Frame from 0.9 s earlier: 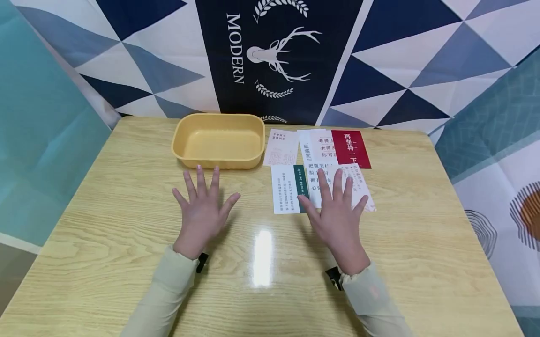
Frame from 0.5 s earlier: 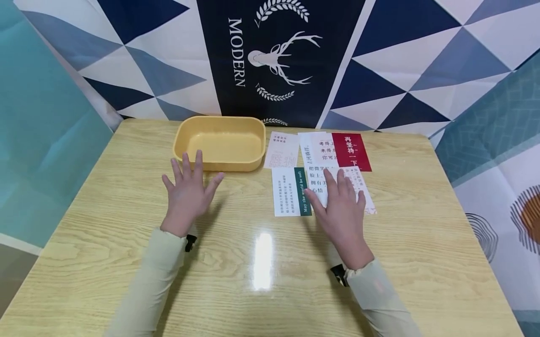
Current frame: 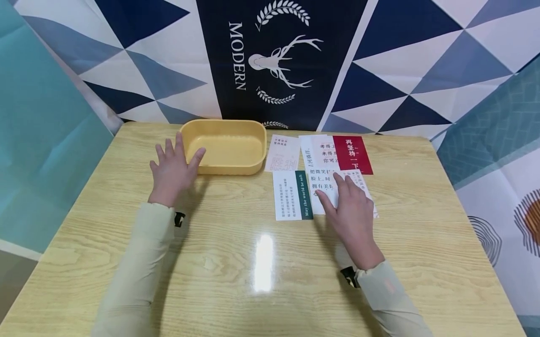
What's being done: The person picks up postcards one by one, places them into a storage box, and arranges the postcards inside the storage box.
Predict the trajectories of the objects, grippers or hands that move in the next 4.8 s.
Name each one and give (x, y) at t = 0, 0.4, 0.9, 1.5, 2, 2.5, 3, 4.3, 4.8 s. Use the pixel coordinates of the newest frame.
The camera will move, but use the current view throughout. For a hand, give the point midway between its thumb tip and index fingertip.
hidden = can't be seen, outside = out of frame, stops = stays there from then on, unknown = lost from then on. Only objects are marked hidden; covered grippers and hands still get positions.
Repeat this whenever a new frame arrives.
left hand: (199, 141) (189, 126) (189, 130) (188, 132) stops
right hand: (335, 184) (342, 182) (348, 180) (353, 180) (353, 180) (359, 175) (366, 174) (365, 187) (364, 193)

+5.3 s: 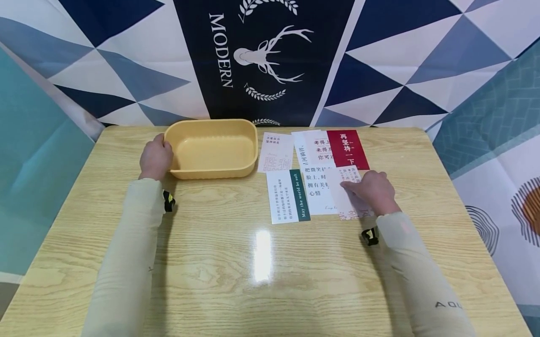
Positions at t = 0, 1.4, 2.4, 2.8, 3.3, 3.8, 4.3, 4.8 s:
white postcard with small red text: (351, 193) (353, 187) (349, 185) (347, 183) (340, 181) (334, 179) (330, 176) (325, 173)
right hand: (361, 192) (375, 173) (371, 166) (364, 162) (357, 159) (350, 157) (344, 154) (338, 151)

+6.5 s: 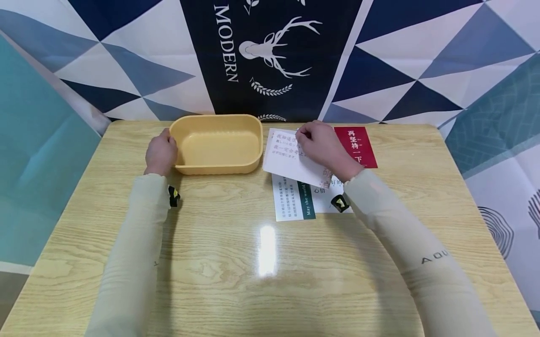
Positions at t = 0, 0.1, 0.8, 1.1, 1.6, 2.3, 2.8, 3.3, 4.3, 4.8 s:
white postcard with small red text: (298, 157) (296, 157) (285, 153) (279, 150) (272, 146) (260, 141) (253, 139) (243, 138) (222, 137) (219, 144)
right hand: (305, 137) (302, 135) (290, 131) (283, 127) (275, 123) (264, 118) (257, 116) (247, 116) (224, 115) (222, 123)

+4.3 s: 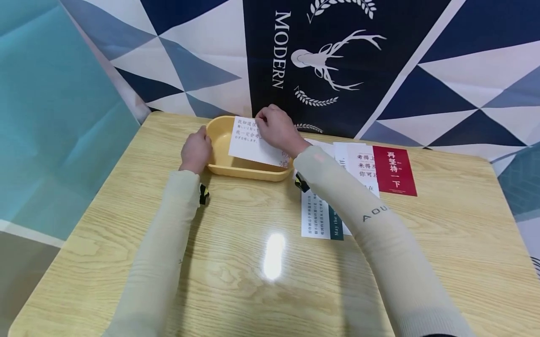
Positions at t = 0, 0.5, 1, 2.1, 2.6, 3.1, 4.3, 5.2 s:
white postcard with small red text: (262, 142) (257, 149) (256, 153) (255, 157) stops
right hand: (266, 120) (261, 127) (260, 136) (261, 143) (261, 147) (261, 151) (280, 144) (319, 149)

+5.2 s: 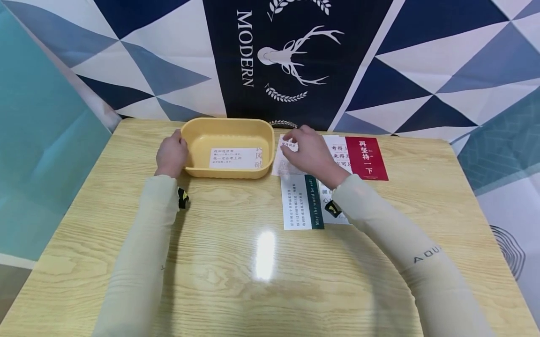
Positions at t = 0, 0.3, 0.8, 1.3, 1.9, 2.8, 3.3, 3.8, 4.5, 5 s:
white postcard with large dark green text: (339, 199) (339, 199) (339, 199) (339, 199) (339, 199) (340, 199) (341, 198) (343, 199) (350, 197) (353, 194)
right hand: (292, 144) (316, 153) (347, 164) (361, 178) (361, 189) (356, 192) (354, 192) (356, 188) (366, 181) (369, 175)

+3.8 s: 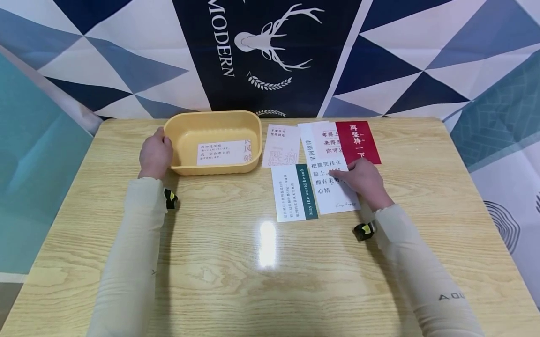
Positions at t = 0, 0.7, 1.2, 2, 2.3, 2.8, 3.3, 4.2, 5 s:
white postcard with large dark green text: (336, 187) (343, 185) (345, 181) (344, 174) (341, 169) (332, 164) (320, 159) (301, 152) (286, 149)
right hand: (348, 175) (358, 167) (361, 161) (358, 149) (355, 143) (342, 136) (328, 133) (303, 126) (284, 123)

